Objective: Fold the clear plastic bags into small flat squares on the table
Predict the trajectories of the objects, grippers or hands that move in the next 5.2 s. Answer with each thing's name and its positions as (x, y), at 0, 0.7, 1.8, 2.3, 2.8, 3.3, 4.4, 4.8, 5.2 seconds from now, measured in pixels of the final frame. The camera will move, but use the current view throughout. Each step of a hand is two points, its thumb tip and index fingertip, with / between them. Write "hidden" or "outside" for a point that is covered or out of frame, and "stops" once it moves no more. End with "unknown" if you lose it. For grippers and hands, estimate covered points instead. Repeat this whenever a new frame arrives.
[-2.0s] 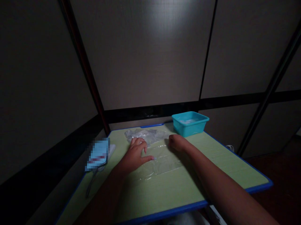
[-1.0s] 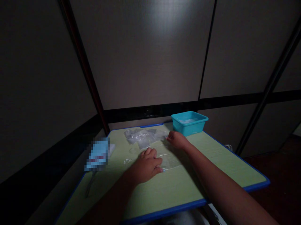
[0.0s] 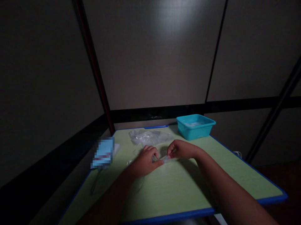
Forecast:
left hand: (162, 162)/(159, 160) (156, 163)/(160, 164) (152, 159)/(152, 162) (148, 157)/(146, 160) (143, 156)/(144, 158) (142, 155)/(141, 158) (155, 155)/(156, 148) (159, 168)/(160, 155) (159, 167)/(159, 155)
right hand: (168, 159)/(169, 159) (173, 163)/(172, 163) (177, 159)/(176, 159) (176, 157)/(176, 156) (175, 154)/(174, 155) (173, 154)/(175, 154) (173, 152)/(173, 151) stops

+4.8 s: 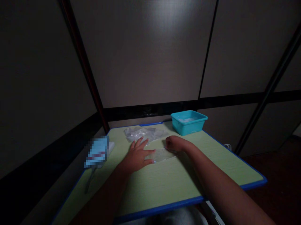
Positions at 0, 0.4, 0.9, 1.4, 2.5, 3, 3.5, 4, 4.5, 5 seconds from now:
right hand: (167, 148)/(168, 147) (169, 148)/(169, 146) (171, 144)/(169, 143) (159, 144)/(158, 133) (151, 154)/(150, 143) (168, 150)/(170, 141) (160, 147)/(158, 140) (165, 149)/(162, 139) (164, 149)/(163, 139) (163, 146)/(163, 138)

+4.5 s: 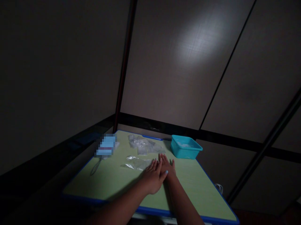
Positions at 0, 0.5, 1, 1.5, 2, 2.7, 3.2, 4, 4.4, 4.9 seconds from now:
clear plastic bag: (146, 165) (147, 165) (143, 165) (143, 165) (144, 165) (150, 167) (146, 166) (151, 163) (152, 167) (152, 166)
left hand: (167, 172)/(161, 160) (149, 174)/(146, 163) (133, 172)/(131, 162) (125, 168)/(125, 168) (123, 167)/(122, 169) (157, 176)/(151, 163) (141, 166)/(135, 156) (152, 167)/(153, 157) (150, 169)/(151, 159) (149, 166)/(148, 156)

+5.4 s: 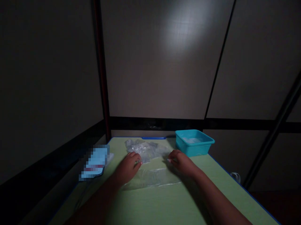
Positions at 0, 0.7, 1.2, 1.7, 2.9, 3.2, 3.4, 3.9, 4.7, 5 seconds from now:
clear plastic bag: (153, 177) (153, 178) (155, 177) (159, 178) (157, 177) (158, 177) (158, 176) (159, 175) (159, 174) (160, 173)
left hand: (140, 162)/(141, 163) (139, 163)/(136, 166) (144, 165)/(141, 163) (154, 182)/(154, 181) (152, 183)/(157, 180) (152, 184)/(157, 180) (151, 184)/(156, 179) (151, 186)/(158, 180) (153, 190)/(159, 184) (153, 190)/(160, 184)
right hand: (169, 161)/(169, 162) (170, 160)/(175, 167) (175, 169)/(178, 168) (178, 165)/(180, 166) (178, 173)/(179, 172) (178, 174)/(180, 173) (180, 172)/(180, 172) (177, 168)/(181, 171) (176, 162)/(180, 167) (175, 157)/(178, 161)

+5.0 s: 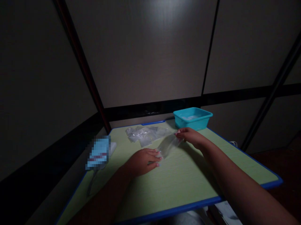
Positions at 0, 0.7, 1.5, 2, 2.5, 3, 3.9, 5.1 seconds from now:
clear plastic bag: (163, 151) (164, 148) (163, 148) (162, 147) (156, 148) (153, 145) (153, 151) (151, 148)
right hand: (176, 134)/(179, 137) (170, 131)/(173, 134) (165, 135)/(166, 138) (164, 134)/(162, 140) (160, 149)/(153, 143) (161, 142)/(155, 139) (164, 151)/(158, 141) (167, 157)/(159, 142)

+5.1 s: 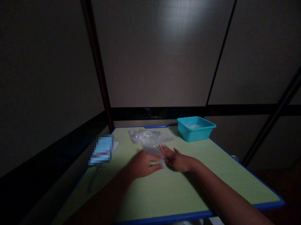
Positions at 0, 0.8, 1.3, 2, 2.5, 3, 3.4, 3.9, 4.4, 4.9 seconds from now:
clear plastic bag: (153, 152) (153, 159) (153, 159) (152, 161) (154, 160) (156, 159) stops
left hand: (162, 167)/(162, 165) (149, 150)/(146, 149) (147, 164)/(147, 154) (148, 151)/(145, 144) (156, 163)/(153, 147) (159, 165)/(159, 151) (154, 158)/(156, 148) unknown
right hand: (168, 163)/(160, 147) (168, 164)/(159, 148) (162, 171)/(159, 149) (161, 157)/(156, 147) unknown

